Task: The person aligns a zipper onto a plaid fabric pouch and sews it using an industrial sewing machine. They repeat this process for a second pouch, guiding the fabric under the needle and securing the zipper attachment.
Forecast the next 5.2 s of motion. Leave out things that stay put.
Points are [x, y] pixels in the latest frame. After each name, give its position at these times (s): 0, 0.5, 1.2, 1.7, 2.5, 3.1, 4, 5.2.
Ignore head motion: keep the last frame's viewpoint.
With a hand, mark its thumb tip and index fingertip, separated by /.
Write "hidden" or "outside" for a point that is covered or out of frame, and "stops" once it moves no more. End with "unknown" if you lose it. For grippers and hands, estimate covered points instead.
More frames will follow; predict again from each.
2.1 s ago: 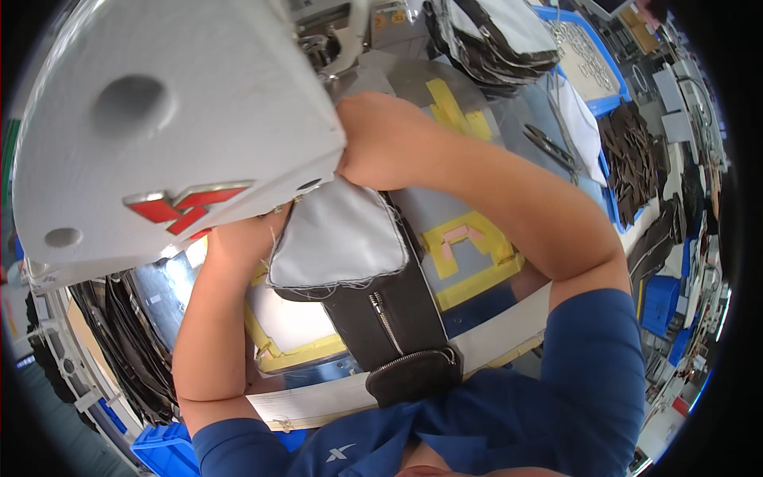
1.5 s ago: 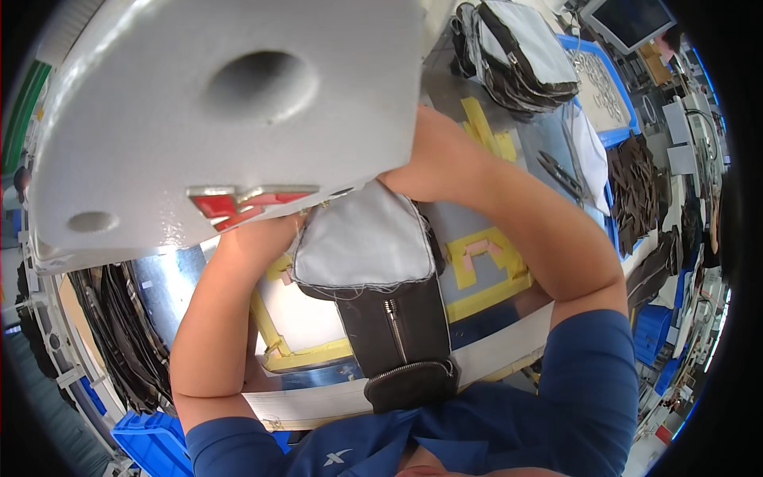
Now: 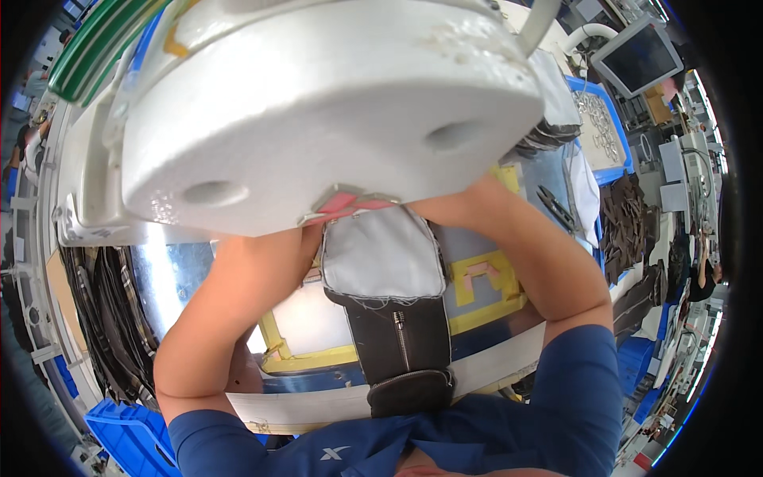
dark zippered pouch panel with grey lining: [395, 304] [394, 307] [382, 312] [382, 309] [392, 308] [391, 303] [511, 320] [630, 327]
left hand: [312, 233]/[304, 211] [354, 312]/[385, 254] [334, 310]/[362, 256] [343, 315]/[356, 258] [358, 320]/[368, 264] [387, 400]/[411, 374] [341, 413]/[366, 420] [175, 290]/[154, 278]
right hand: [393, 178]/[397, 176] [387, 176]/[403, 174] [386, 191]/[370, 176] [383, 186]/[366, 169] [387, 178]/[373, 158] [402, 174]/[402, 165] [627, 240]/[628, 221] [563, 252]/[562, 240]

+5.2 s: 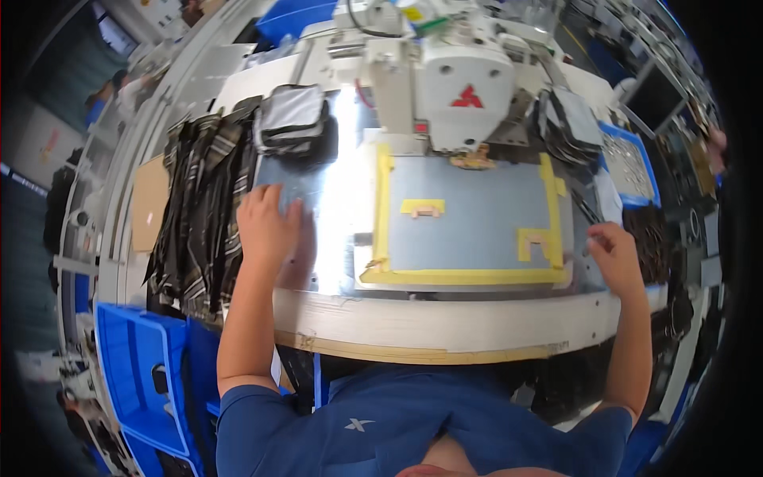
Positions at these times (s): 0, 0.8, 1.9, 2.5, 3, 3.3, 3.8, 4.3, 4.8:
plaid zippered pouch panel: hidden [184, 213] [187, 187] [466, 214] [466, 227] [479, 230] [472, 253] [462, 258] [457, 261]
left hand: [290, 201]/[275, 186] [167, 200]/[162, 208] [165, 182]/[167, 189] [431, 250]/[454, 211] [461, 206]/[470, 187] [466, 247]/[473, 233] [464, 271]/[477, 244] [442, 265]/[467, 260] [442, 272]/[458, 275]
right hand: [591, 244]/[591, 235] [501, 224]/[510, 225] [501, 227]/[512, 228] [457, 275]/[448, 228] [500, 179]/[502, 128] [513, 151]/[497, 146] [486, 237]/[466, 208] [465, 248]/[457, 217] [465, 249]/[465, 221]

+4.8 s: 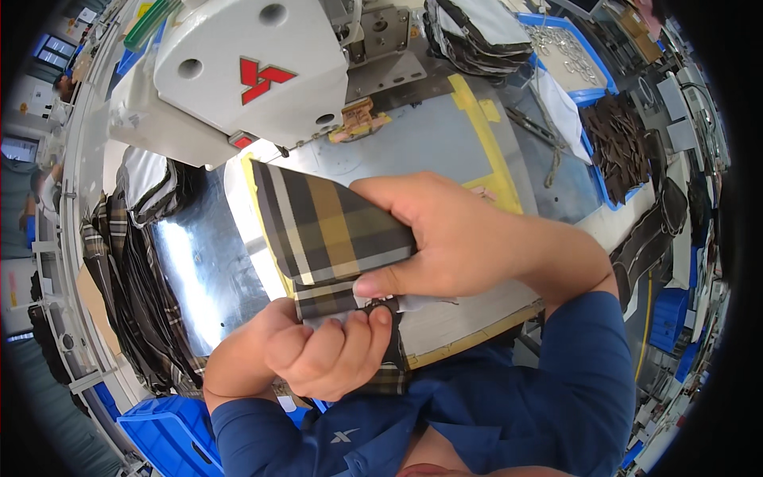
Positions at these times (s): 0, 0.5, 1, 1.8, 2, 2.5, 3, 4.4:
plaid zippered pouch panel: [364, 298] [354, 292] [361, 306] [367, 314] [359, 303] [354, 305] [358, 310] [379, 291]
left hand: [355, 310]/[374, 310] [334, 297]/[343, 311] [342, 324]/[353, 339] [340, 320]/[348, 328] [328, 345]/[313, 340] [323, 324]/[329, 312] [332, 322]/[329, 321] [357, 235]/[347, 222]
right hand: [363, 289]/[355, 241] [367, 248]/[347, 162] [399, 271]/[379, 260] [396, 306]/[372, 289] [399, 295]/[386, 287] [396, 311]/[394, 301] [393, 316]/[389, 315] [376, 238]/[386, 224]

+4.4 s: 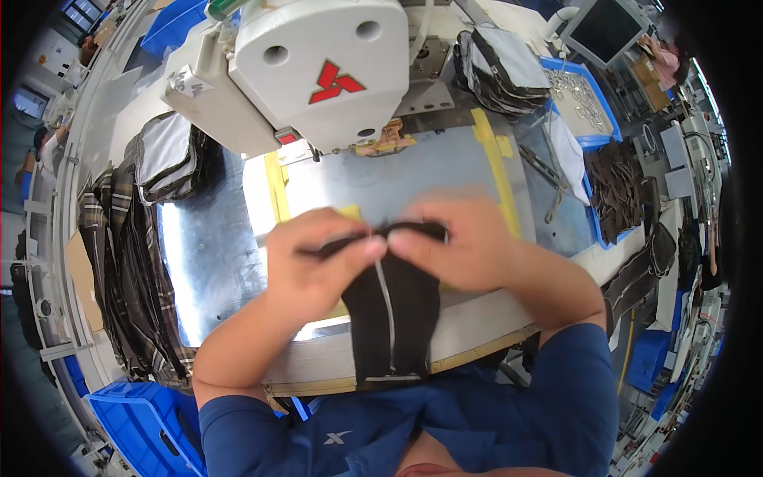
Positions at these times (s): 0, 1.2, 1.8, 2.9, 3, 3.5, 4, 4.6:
plaid zippered pouch panel: [391, 301] [411, 244] [410, 243] [404, 257] [403, 256] [412, 252] stops
small dark brown fabric tab: hidden hidden hidden [584, 163] [583, 158] [397, 158] [391, 173] [390, 171]
left hand: [377, 246]/[368, 232] [408, 259]/[387, 177] [405, 259]/[388, 181] [392, 250]/[384, 173] [395, 250]/[386, 172] [406, 258]/[401, 208] [408, 260]/[403, 213] [403, 249]/[393, 191]
right hand: [395, 250]/[403, 239] [406, 159]/[427, 166] [399, 214]/[399, 181] [584, 166]/[591, 160] [584, 164]/[591, 156] [404, 165]/[412, 161] [408, 188]/[398, 173] [403, 185]/[393, 170]

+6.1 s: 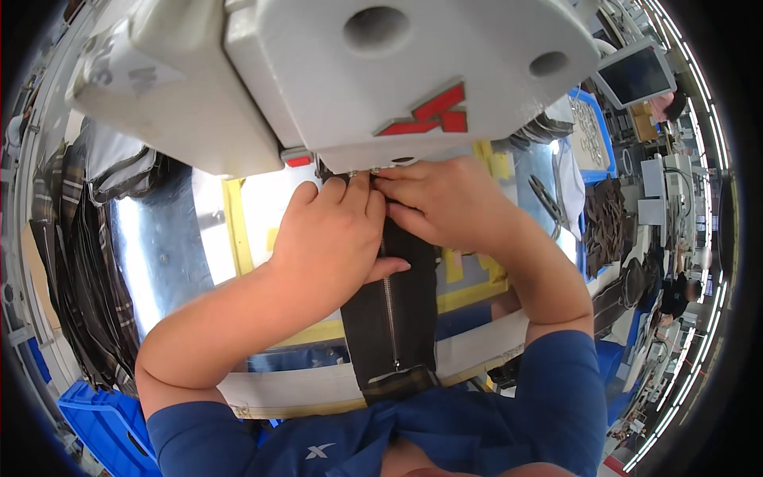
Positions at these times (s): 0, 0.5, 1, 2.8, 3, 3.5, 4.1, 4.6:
plaid zippered pouch panel: [389, 289] [390, 286] [384, 288] [414, 283] stops
small dark brown fabric tab: [376, 184] [376, 188] [371, 187] [403, 192] [404, 192] [409, 181] [402, 193] [396, 181]
left hand: [390, 269]/[361, 203] [389, 271]/[364, 197] [386, 270]/[358, 201] [404, 268]/[403, 202] [400, 272]/[397, 202] [399, 272]/[397, 199] [396, 268]/[395, 195] [393, 259]/[390, 191]
right hand: [394, 209]/[387, 190] [396, 209]/[386, 189] [390, 219]/[379, 189] [414, 191]/[401, 184] [416, 196]/[410, 189] [414, 174]/[415, 172] [423, 212]/[409, 177] [420, 200]/[410, 184]

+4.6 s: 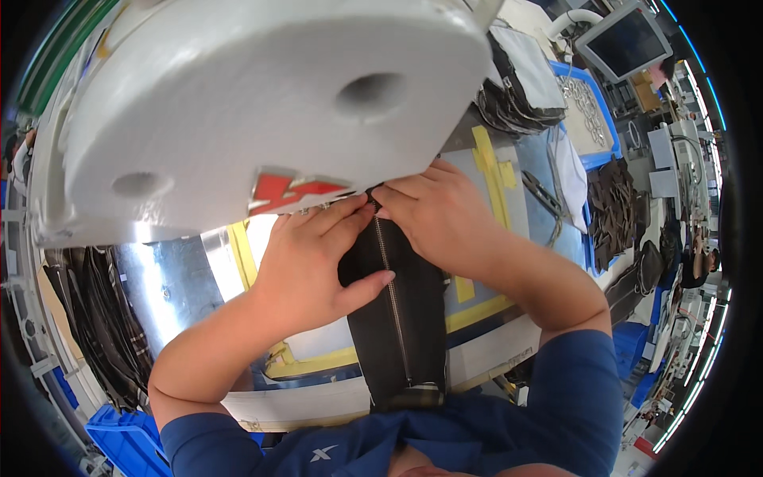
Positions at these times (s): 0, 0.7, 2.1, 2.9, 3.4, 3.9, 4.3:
plaid zippered pouch panel: [395, 298] [366, 302] [368, 304] stops
left hand: [377, 278]/[366, 211] [360, 252]/[337, 212] [381, 300]/[330, 207] [382, 294]/[328, 199] [380, 295]/[330, 200] stops
right hand: [399, 215]/[388, 199] [369, 213]/[363, 204] [361, 265]/[358, 198] [356, 268]/[358, 191] stops

